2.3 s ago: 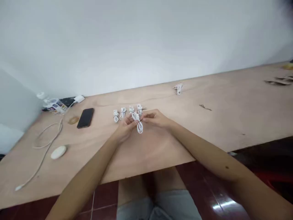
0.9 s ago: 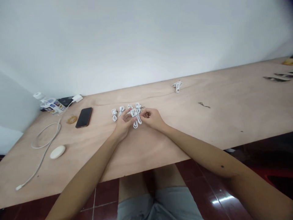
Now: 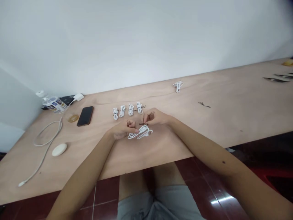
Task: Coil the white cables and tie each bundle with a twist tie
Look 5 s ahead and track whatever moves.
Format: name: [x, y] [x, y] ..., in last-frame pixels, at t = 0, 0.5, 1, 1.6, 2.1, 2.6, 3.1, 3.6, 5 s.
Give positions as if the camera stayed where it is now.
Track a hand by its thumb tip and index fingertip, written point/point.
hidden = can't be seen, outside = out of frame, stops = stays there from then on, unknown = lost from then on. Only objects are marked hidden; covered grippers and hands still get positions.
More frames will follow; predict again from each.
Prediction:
white cable: [141, 133] [138, 125] [135, 125] [143, 129] [142, 133] [139, 131] [145, 129] [148, 129] [150, 134]
dark twist tie: [142, 123] [149, 117] [150, 119] stops
left hand: [139, 133]/[128, 127] [136, 125]/[138, 120] [134, 124]/[138, 119] [127, 130]/[126, 133] [123, 132]/[124, 133] [109, 126]/[110, 127] [85, 128]/[85, 131] [103, 130]/[103, 128] [143, 145]/[146, 143]
right hand: [145, 126]/[145, 123] [154, 119]/[154, 118] unknown

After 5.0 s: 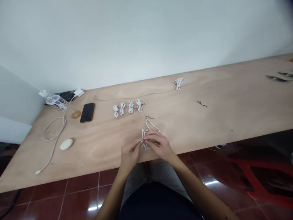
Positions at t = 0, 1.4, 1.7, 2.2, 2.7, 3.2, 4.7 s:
white cable: [148, 133] [152, 136] [151, 133] [145, 135] [143, 135] [142, 136] [149, 130]
left hand: [141, 143]/[144, 140] [138, 145]/[138, 145] [133, 139]/[134, 138] [132, 134]/[133, 137] [133, 131]/[136, 134] [122, 129]/[128, 130] [145, 130]/[145, 141]
right hand: [146, 142]/[143, 140] [157, 124]/[157, 127] [163, 121]/[162, 121] [150, 123]/[147, 128] [148, 124]/[148, 129] [144, 138]/[145, 130] [144, 124]/[144, 127]

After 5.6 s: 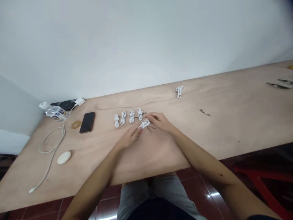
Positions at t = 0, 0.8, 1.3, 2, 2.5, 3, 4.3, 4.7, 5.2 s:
white cable: [144, 125] [142, 122] [137, 119] [139, 120] [140, 122] [140, 123] [143, 124] [143, 125] [142, 123]
dark twist tie: [151, 128] [146, 126] [144, 125] [141, 124] [140, 124] [140, 124] [139, 125] [141, 125] [140, 123]
left hand: [142, 128]/[140, 135] [142, 125]/[142, 131] [134, 121]/[136, 128] [139, 123]/[142, 127] [140, 125]/[143, 130] [141, 126]/[141, 131] [141, 126]/[140, 127] [140, 127]/[141, 127] [138, 124]/[138, 123]
right hand: [146, 119]/[143, 121] [144, 124]/[143, 124] [144, 126]/[142, 124] [142, 125]/[139, 121] [140, 125]/[139, 125] [140, 125]/[139, 127] [143, 125]/[140, 125] [143, 126]/[142, 127] [142, 125]/[139, 124]

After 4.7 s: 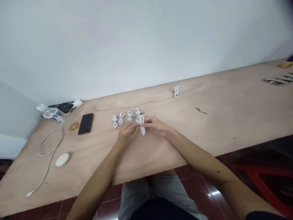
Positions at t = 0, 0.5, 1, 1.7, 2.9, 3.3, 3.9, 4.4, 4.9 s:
white cable: [141, 125] [140, 122] [141, 125] [151, 110] [148, 111] stops
white cable: [115, 121] [115, 121] [115, 121] [115, 121] [117, 118] [136, 122] stops
dark twist tie: [139, 125] [138, 123] [139, 125] [151, 110] [148, 111] stops
dark twist tie: [115, 122] [115, 122] [115, 122] [115, 122] [116, 119] [136, 122] stops
left hand: [138, 127]/[140, 127] [136, 124]/[136, 123] [138, 126]/[138, 126] [137, 129]/[138, 126] [119, 119]/[117, 119] [139, 126]/[139, 121] [138, 125]/[135, 127] [138, 125]/[133, 124] [139, 125]/[139, 122]
right hand: [141, 126]/[140, 127] [140, 124]/[138, 124] [141, 127]/[140, 129] [150, 112]/[150, 110] [142, 122]/[143, 126] [137, 124]/[137, 120] [138, 125]/[138, 123] [140, 121]/[139, 122] [140, 122]/[139, 123]

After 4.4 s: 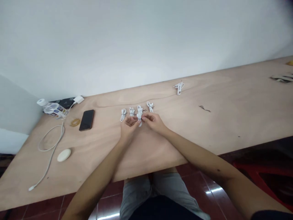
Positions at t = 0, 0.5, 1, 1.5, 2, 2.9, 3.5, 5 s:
white cable: [140, 117] [139, 118] [139, 118] [143, 118] [150, 128] [141, 120] [145, 126] [140, 137]
dark twist tie: [140, 119] [140, 120] [140, 120] [142, 122] [145, 127] [151, 128] stops
left hand: [141, 122]/[135, 121] [142, 122]/[141, 119] [140, 121]/[139, 117] [142, 123]/[141, 117] [145, 134]/[145, 132] [139, 125]/[140, 120] [139, 128]/[138, 125] [130, 139]/[133, 134]
right hand: [142, 118]/[141, 119] [142, 119]/[142, 120] [142, 120]/[141, 121] [144, 120]/[144, 121] [147, 127]/[147, 128] [152, 126]/[151, 125] [149, 127]/[148, 125] [154, 131]/[149, 132]

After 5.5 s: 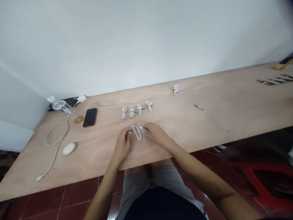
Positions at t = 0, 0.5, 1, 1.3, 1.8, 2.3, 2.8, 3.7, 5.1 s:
white cable: [139, 131] [139, 131] [138, 130] [138, 130] [138, 129] [143, 135] [140, 136] [145, 139] [146, 135]
left hand: [131, 134]/[133, 130] [131, 134]/[133, 130] [131, 134]/[133, 130] [131, 134]/[133, 130] [119, 133]/[120, 130] [107, 135]/[107, 133] [130, 150]/[134, 148] [143, 140]/[142, 138] [131, 137]/[131, 134]
right hand: [146, 130]/[143, 132] [151, 134]/[148, 134] [148, 135]/[147, 134] [145, 134]/[141, 129] [151, 129]/[150, 129] [189, 117]/[186, 116] [157, 152]/[154, 152] [144, 141]/[143, 139] [159, 131]/[157, 131]

